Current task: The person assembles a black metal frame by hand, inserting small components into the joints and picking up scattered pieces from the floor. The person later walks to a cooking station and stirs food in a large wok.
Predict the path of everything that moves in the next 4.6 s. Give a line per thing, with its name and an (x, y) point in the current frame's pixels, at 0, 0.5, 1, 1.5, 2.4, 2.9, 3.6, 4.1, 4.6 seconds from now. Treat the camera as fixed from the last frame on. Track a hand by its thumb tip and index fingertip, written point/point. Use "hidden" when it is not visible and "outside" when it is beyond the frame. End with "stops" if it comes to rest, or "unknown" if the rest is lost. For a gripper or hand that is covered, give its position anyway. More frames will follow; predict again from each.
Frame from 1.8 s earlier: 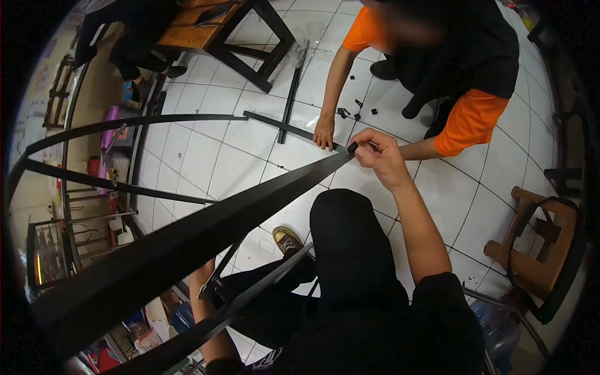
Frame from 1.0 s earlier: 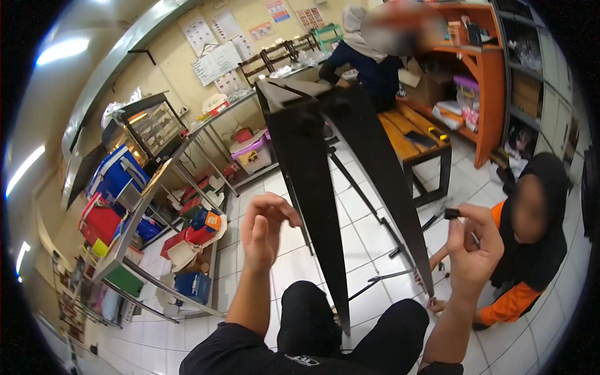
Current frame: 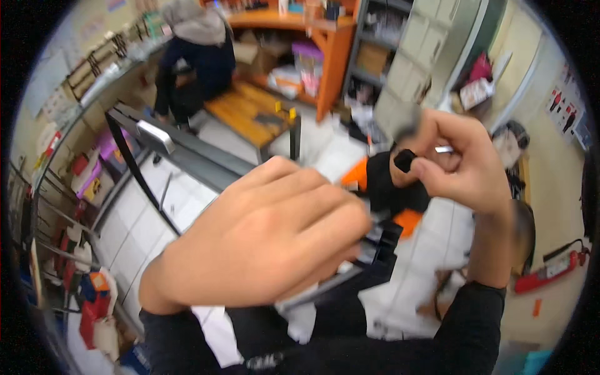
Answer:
black metal frame: (206, 161) (206, 161) (206, 161) (264, 221) (258, 211) (257, 208) (262, 211) (187, 129) (196, 144)
small black plastic end cap: (405, 160) (388, 208) (354, 243) (358, 263) (358, 257) (358, 254) stops
silver hex key: (444, 149) (421, 218) (408, 298) (361, 297) (363, 289) (360, 290) (365, 288) stops
left hand: (335, 255)/(350, 227) (381, 219)/(389, 193) (344, 240)/(350, 235) (351, 250)/(345, 245) (353, 244)/(337, 246) (370, 241)/(338, 250) (369, 246)/(347, 249) (360, 242)/(360, 221) (367, 243)/(354, 228)
right hand: (416, 170)/(422, 162) (391, 235)/(402, 211) (396, 287)/(390, 282) (347, 276)/(366, 256) (349, 268)/(367, 249) (344, 267)/(364, 249) (351, 264)/(366, 249) (346, 261)/(364, 244) (348, 262)/(365, 244)

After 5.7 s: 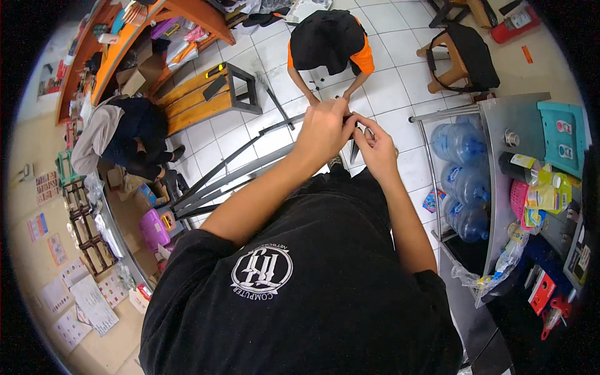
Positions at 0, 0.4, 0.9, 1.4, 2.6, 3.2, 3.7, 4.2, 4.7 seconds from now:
black metal frame: (258, 167) (258, 166) (256, 172) (256, 172) (248, 177) (244, 181) (233, 185) (307, 160) (290, 166)
silver hex key: (368, 134) (373, 132) (391, 131) hidden (399, 129) (403, 134) (401, 136) (397, 138) (393, 140)
left hand: (355, 121)/(344, 115) (365, 124)/(358, 109) (351, 130)/(347, 118) (348, 135)/(340, 131) (366, 135)/(360, 138) (372, 137)/(360, 144) (373, 140)/(363, 147) (373, 141)/(359, 150) (362, 146)/(346, 156)
right hand: (354, 132)/(353, 116) (355, 131)/(355, 117) (370, 126)/(371, 110) (356, 139)/(361, 119) (378, 128)/(385, 126) (381, 135)/(388, 141) (380, 135)/(387, 145) (386, 134)/(384, 136) (390, 140)/(387, 128)

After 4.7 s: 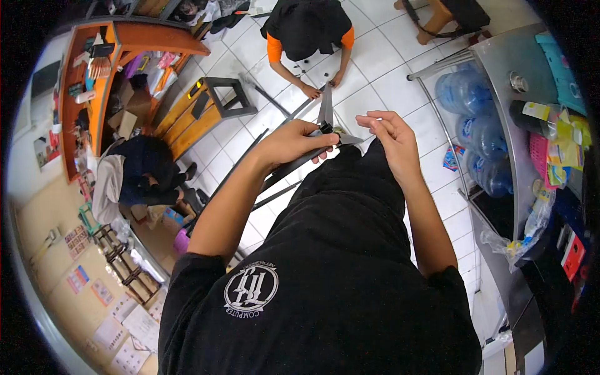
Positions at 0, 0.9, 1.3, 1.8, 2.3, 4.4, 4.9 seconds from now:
black metal frame: (277, 175) (266, 186) (267, 185) (268, 185) (264, 185) (256, 190) (261, 188)
silver hex key: (377, 119) (358, 140) (345, 132) (346, 135) (341, 134) (348, 135) (347, 139)
left hand: (340, 139)/(329, 151) (331, 145)/(316, 157) (332, 143)/(315, 157) (333, 141)/(317, 155) (328, 139)/(316, 153) (348, 160)/(327, 109) (350, 152)/(335, 123)
right hand: (372, 121)/(367, 107) (357, 126)/(354, 121) (350, 122)/(349, 121) (356, 125)/(357, 123) (357, 135)/(357, 132) (367, 132)/(364, 127) (363, 135)/(358, 129)

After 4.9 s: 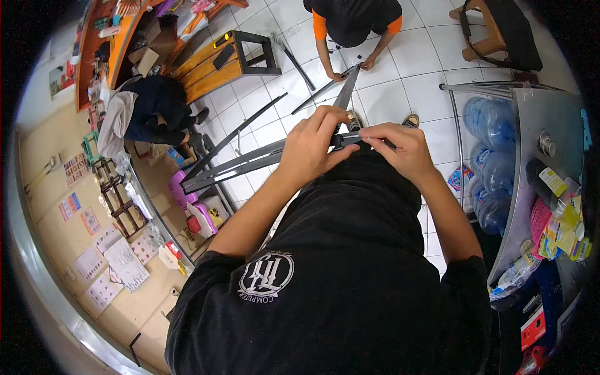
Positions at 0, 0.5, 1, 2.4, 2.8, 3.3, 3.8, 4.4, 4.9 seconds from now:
black metal frame: (258, 159) (257, 159) (254, 160) (244, 163) (245, 161) (249, 166) (252, 164) (253, 161) (257, 161)
silver hex key: (352, 137) (350, 136) (353, 133) (381, 130) (380, 131) (370, 140) (369, 139) (351, 139) (360, 155)
left hand: (352, 150)/(346, 119) (346, 143)/(341, 132) (346, 142)/(341, 134) (367, 142)/(357, 134) (366, 145)/(358, 138) (362, 149)/(353, 142) (357, 151)/(350, 145) (346, 152)/(339, 122) (345, 155)/(338, 112)
right hand: (370, 139)/(366, 131) (372, 144)/(363, 136) (361, 124)/(355, 132) (380, 133)/(382, 138) (378, 127)/(392, 146) (374, 147)/(370, 135) (375, 146)/(376, 138) (361, 139)/(354, 133) (372, 149)/(366, 143)

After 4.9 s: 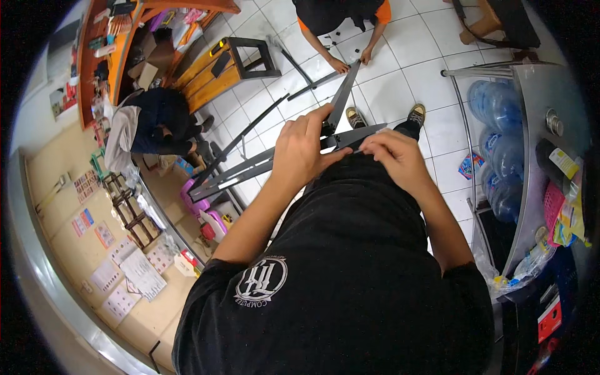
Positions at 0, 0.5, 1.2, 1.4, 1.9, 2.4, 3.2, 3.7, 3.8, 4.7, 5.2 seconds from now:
black metal frame: (255, 166) (254, 164) (245, 169) (244, 170) (240, 171) (252, 167) (258, 169) (262, 171) (262, 170) (256, 170) (256, 170)
silver hex key: (359, 151) (355, 139) (347, 139) (344, 139) (347, 139) (350, 139) (371, 157) (378, 151) (375, 156) (367, 155) (362, 158)
left hand: (345, 151)/(331, 108) (341, 155)/(329, 109) (334, 155)/(329, 112) (333, 153)/(331, 113) (334, 153)/(330, 113) (343, 160)/(332, 113) (355, 154)/(343, 113) (361, 154)/(348, 116) (361, 155)/(347, 116) (351, 156)/(341, 116) (351, 157)/(341, 117)
right hand: (371, 143)/(364, 138) (355, 140)/(357, 129) (353, 141)/(352, 134) (352, 141)/(352, 136) (353, 142)/(350, 136) (347, 143)/(349, 133) (361, 133)/(370, 153) (372, 163)/(375, 137) (377, 167)/(369, 140) (367, 156)/(356, 140) (359, 160)/(354, 140)

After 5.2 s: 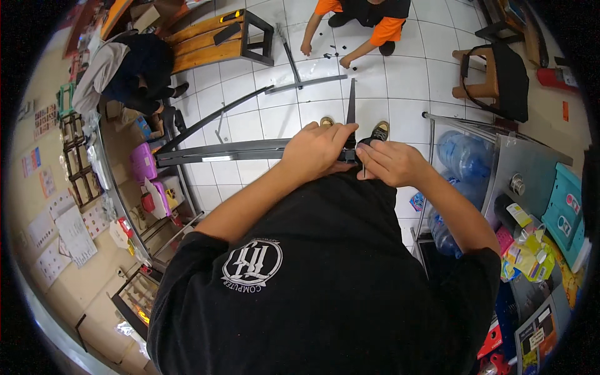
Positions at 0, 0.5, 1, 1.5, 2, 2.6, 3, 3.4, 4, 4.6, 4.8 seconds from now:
black metal frame: (251, 150) (250, 151) (250, 150) (256, 149) (245, 150) (239, 149) (243, 151) (241, 150) (248, 149) (253, 149) (255, 149)
silver hex key: (364, 169) (362, 156) (378, 150) (355, 142) (355, 143) (364, 142) (370, 142) (361, 149) (359, 143) (371, 141) (352, 145)
left hand: (347, 165)/(354, 128) (347, 163)/(354, 126) (348, 166)/(353, 125) (353, 152)/(352, 132) (352, 130)/(350, 132) (350, 147)/(347, 137) (347, 146)/(346, 138) (346, 147)/(346, 140) (350, 149)/(345, 141) (343, 169)/(350, 129) (341, 168)/(347, 128)
right hand: (359, 169)/(363, 151) (353, 160)/(359, 154) (367, 152)/(372, 150) (369, 145)/(370, 141) (369, 149)/(372, 146) (354, 151)/(371, 155) (368, 149)/(369, 139) (374, 152)/(368, 139) (364, 144)/(364, 143) (384, 137)/(376, 130) (364, 145)/(358, 134)

